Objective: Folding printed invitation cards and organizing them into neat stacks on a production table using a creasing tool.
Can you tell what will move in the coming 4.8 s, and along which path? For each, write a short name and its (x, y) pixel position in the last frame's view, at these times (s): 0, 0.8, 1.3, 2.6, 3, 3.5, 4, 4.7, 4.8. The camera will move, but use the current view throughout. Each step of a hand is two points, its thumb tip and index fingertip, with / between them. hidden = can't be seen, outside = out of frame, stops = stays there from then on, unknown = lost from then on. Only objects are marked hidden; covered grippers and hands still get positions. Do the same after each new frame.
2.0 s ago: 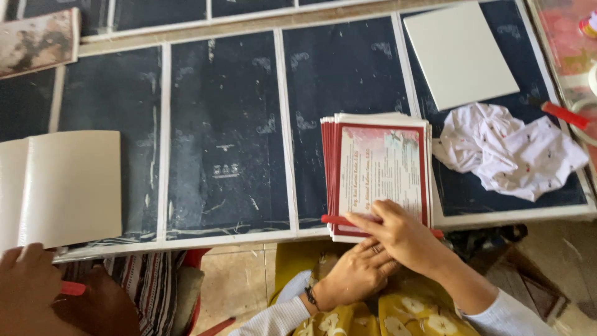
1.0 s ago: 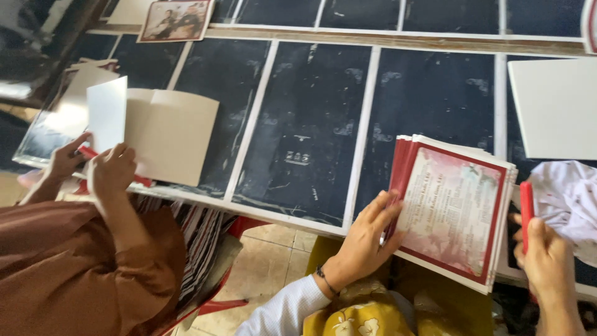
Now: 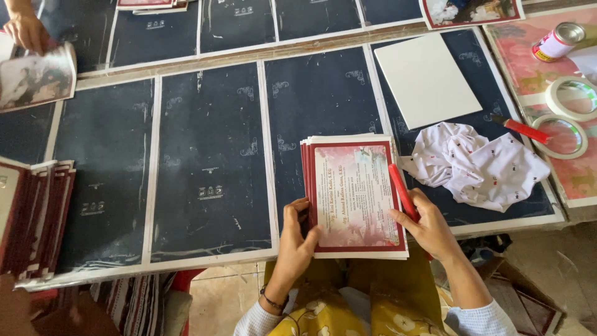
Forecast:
stack of red-bordered invitation cards: (354, 196) (355, 196) (350, 192) (312, 178) (312, 183) (312, 183) (308, 175) (322, 203) (323, 204)
long red creasing tool: (409, 207) (413, 199) (408, 203) (412, 187) stops
left hand: (318, 227)/(308, 204) (311, 217)/(302, 201) (336, 197)/(304, 186) (309, 217)/(284, 170) (306, 221)/(282, 164) (283, 217)/(264, 183) (262, 203)/(238, 156) (249, 192)/(258, 168) (250, 195)/(256, 173)
right hand: (391, 211)/(392, 200) (398, 199)/(398, 193) (377, 204)/(385, 206) unknown

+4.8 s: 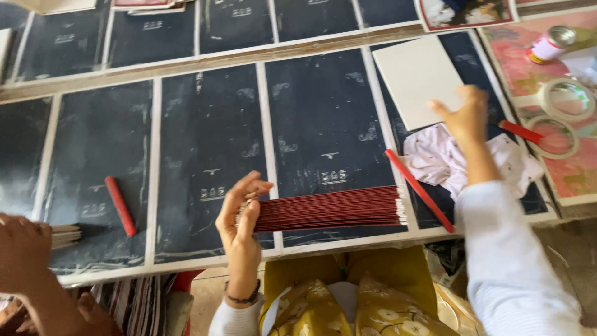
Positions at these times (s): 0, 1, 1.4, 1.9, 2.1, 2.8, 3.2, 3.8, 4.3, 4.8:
stack of red-bordered invitation cards: (325, 209) (305, 225) (297, 218) (338, 240) (337, 217) (328, 222) (315, 230) (332, 223) (348, 219) (333, 219)
plain white folded card: (422, 81) (282, 97) (270, 124) stops
left hand: (253, 201)/(258, 179) (241, 205)/(262, 188) (243, 202)/(264, 190) (293, 221)/(296, 202) (286, 232)/(292, 200) (271, 209)/(281, 186) (272, 213)/(286, 197) (308, 246)/(281, 206) (307, 238)/(285, 202) (238, 210)/(233, 199)
right hand: (428, 105)/(452, 94) (319, 109)/(326, 108) (413, 159)/(372, 122) (395, 228)/(422, 196) (380, 226)/(395, 208) (343, 241)/(408, 125) (316, 244)/(315, 136) (390, 247)/(400, 175) (372, 231)/(376, 210) (374, 212)/(378, 206)

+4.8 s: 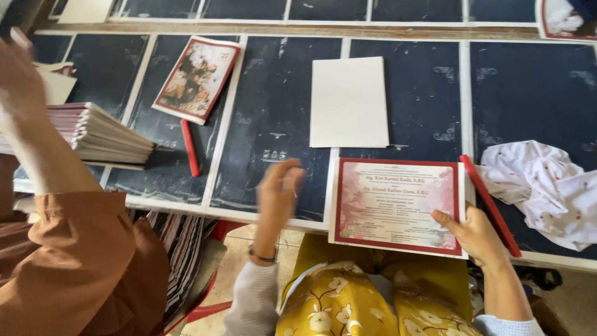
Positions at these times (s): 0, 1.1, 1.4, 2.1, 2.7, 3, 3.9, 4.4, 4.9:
long red creasing tool: (491, 205) (519, 191) stops
stack of red-bordered invitation cards: (89, 135) (89, 135) (89, 135) (89, 135) (266, 148) (315, 159) outside (488, 220) (473, 216)
left hand: (301, 174)/(297, 164) (248, 169)/(256, 169) (252, 173)/(260, 173) (262, 176)/(273, 174) (251, 176)/(263, 186) (256, 157)/(269, 173) (422, 201)/(423, 156) (398, 186)/(380, 149) (404, 185)/(375, 168)
right hand: (435, 213)/(437, 209) (522, 200)/(517, 183) (490, 196)/(491, 179) (477, 196)/(482, 182) (427, 181)/(402, 153) (350, 174)/(356, 145) (583, 245)/(525, 206) (453, 234)/(453, 217) (432, 268)/(401, 260)

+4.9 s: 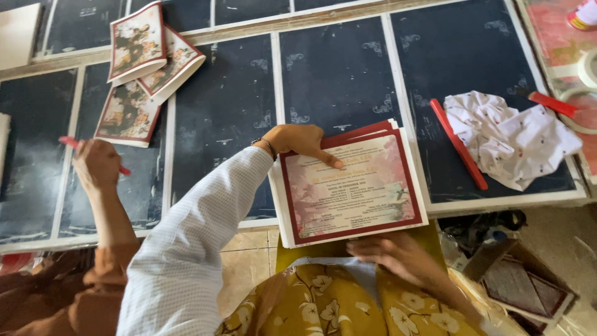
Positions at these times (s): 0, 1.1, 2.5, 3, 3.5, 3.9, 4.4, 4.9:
stack of red-bordered invitation cards: hidden (351, 135) (353, 154) (352, 152) (333, 144) (333, 148) (359, 165) (350, 162)
stack of red-bordered invitation cards: (348, 184) (389, 140) (332, 69) (348, 55) (398, 47) (409, 72) (495, 83) (463, 145)
small stack of red-bordered invitation cards: hidden hidden (256, 44) (269, 60) (275, 73) (285, 44) (406, 113) (380, 128)
left hand: (343, 166)/(317, 155) (332, 206)/(336, 104) (299, 166)/(290, 142) (242, 98)/(224, 83) (269, 82)/(228, 92) (278, 54)/(257, 42) (356, 158)/(355, 144) (341, 200)/(353, 120)
right hand: (385, 239)/(360, 238) (429, 212)/(462, 152) (380, 176)/(414, 20) (364, 167)/(349, 112) (358, 179)/(346, 114) (356, 173)/(340, 120) (381, 149)/(385, 123) (430, 238)/(467, 208)

